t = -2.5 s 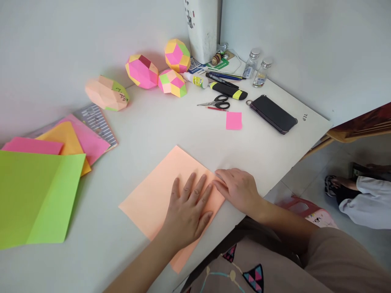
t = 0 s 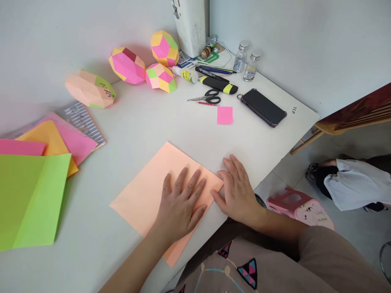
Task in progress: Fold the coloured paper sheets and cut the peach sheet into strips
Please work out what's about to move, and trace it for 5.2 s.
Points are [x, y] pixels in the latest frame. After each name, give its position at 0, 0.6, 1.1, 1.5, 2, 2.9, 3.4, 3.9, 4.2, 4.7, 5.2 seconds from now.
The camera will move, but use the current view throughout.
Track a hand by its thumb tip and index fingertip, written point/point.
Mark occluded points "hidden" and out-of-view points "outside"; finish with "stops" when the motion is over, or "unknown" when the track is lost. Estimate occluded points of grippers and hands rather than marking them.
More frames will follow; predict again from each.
peach paper sheet: [161, 194] [160, 196] [157, 185] [152, 155] [156, 157] [149, 166] [147, 165] [151, 163] [155, 163] [147, 167] [147, 166]
left hand: [207, 205]/[207, 179] [206, 205]/[207, 179] [197, 190]/[201, 169] [175, 179]/[177, 166] unknown
right hand: [214, 188]/[218, 174] [213, 193]/[215, 179] [213, 170]/[210, 164] [186, 164]/[175, 159] [172, 180]/[164, 165] [168, 208]/[169, 211] [166, 211]/[166, 215] [197, 189]/[193, 193] [219, 171]/[214, 176] [182, 211]/[171, 213] [171, 222]/[164, 218]

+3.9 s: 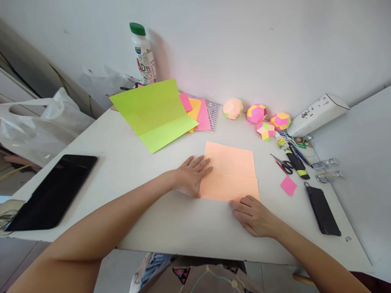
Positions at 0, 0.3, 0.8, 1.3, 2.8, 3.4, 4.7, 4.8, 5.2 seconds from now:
peach paper sheet: [230, 172] [229, 173] [229, 173] [229, 172] [228, 172] [225, 166] [237, 168] [238, 169] [238, 172]
left hand: [198, 196]/[211, 168] [198, 195]/[212, 168] [197, 195]/[211, 168] [196, 198]/[212, 167] [207, 200]/[216, 174] [210, 189]/[220, 174] [208, 176]/[220, 168] [208, 176]/[220, 167] [212, 180]/[221, 167]
right hand: [242, 217]/[234, 216] [263, 222]/[256, 221] [226, 221]/[219, 214] [209, 219]/[205, 211] [241, 197]/[244, 180] [248, 183]/[250, 172] [264, 188]/[261, 169] [264, 191]/[263, 169] [261, 198]/[267, 170]

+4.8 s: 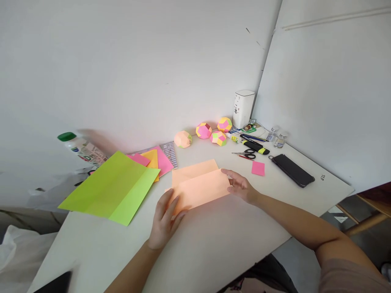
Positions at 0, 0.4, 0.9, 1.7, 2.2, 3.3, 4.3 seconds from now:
peach paper sheet: [199, 186] [199, 189] [195, 188] [198, 191] [200, 198] [195, 195] [205, 203]
left hand: [182, 209]/[178, 197] [185, 210]/[178, 197] [182, 210]/[175, 196] [186, 209]/[182, 201] [191, 218]/[195, 204] [181, 213]/[188, 201] [166, 201]/[166, 197]
right hand: [228, 189]/[221, 171] [227, 197]/[222, 170] [224, 202]/[219, 176] [222, 203]/[217, 189] [223, 222]/[214, 217] [225, 187]/[218, 175] [224, 214]/[221, 220]

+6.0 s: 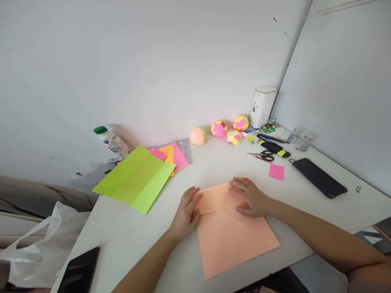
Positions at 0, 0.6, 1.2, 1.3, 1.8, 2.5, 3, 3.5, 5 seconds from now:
peach paper sheet: [232, 226] [234, 228] [227, 233] [227, 233] [230, 218] [223, 210] [223, 209] [223, 209] [208, 191]
left hand: [195, 209]/[204, 194] [195, 204]/[202, 196] [190, 196]/[192, 200] [189, 195]/[191, 199] [187, 194]/[185, 188] [210, 211]/[206, 190] [208, 209]/[204, 191] [206, 209]/[203, 192] [186, 197]/[197, 199]
right hand: [239, 208]/[228, 192] [237, 209]/[228, 188] [240, 189]/[233, 189] [239, 188]/[233, 188] [241, 175]/[238, 173] [206, 201]/[202, 185] [220, 183]/[218, 170] [221, 183]/[217, 173] [227, 218]/[220, 217]

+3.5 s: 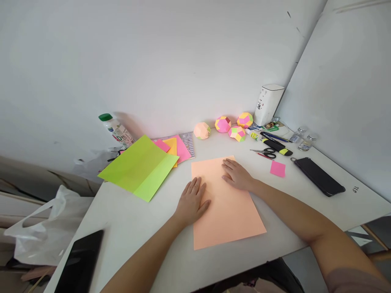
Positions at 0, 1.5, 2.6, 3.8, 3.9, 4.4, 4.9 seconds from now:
peach paper sheet: [224, 201] [211, 183] [221, 184] [225, 184] [224, 183] [227, 183] [229, 185]
left hand: [208, 200]/[205, 184] [190, 187]/[200, 190] [201, 210]/[187, 218] [207, 203]/[205, 214] [204, 198]/[207, 204] [234, 248]/[230, 215] [233, 246]/[229, 215]
right hand: [223, 176]/[220, 167] [229, 209]/[222, 208] [246, 200]/[249, 196] [226, 200]/[218, 199] [225, 198]/[216, 197] [227, 194]/[218, 195] [227, 199]/[216, 199]

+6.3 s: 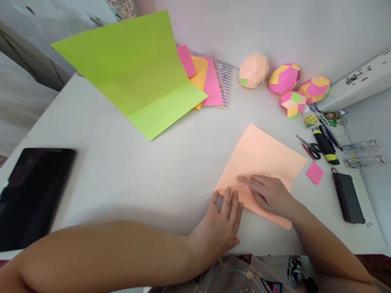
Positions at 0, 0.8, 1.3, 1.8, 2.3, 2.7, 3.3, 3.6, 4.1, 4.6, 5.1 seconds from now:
peach paper sheet: [262, 172] [262, 172] [265, 173] [266, 174] [265, 175] [265, 175] [269, 179] [268, 179] [268, 178] [251, 178] [251, 177]
left hand: [240, 239]/[243, 203] [239, 237]/[236, 200] [220, 203]/[218, 206] [215, 188]/[224, 172] [215, 186]/[226, 171] [217, 188]/[226, 170] [217, 190]/[225, 170] unknown
right hand: [254, 187]/[238, 178] [254, 187]/[237, 177] [254, 187]/[238, 178] [255, 187]/[239, 180] [254, 188]/[238, 181] [254, 187]/[237, 181] [236, 209]/[226, 199] [226, 202]/[219, 196] [231, 205]/[224, 200] [297, 214]/[305, 204] [290, 212]/[285, 205]

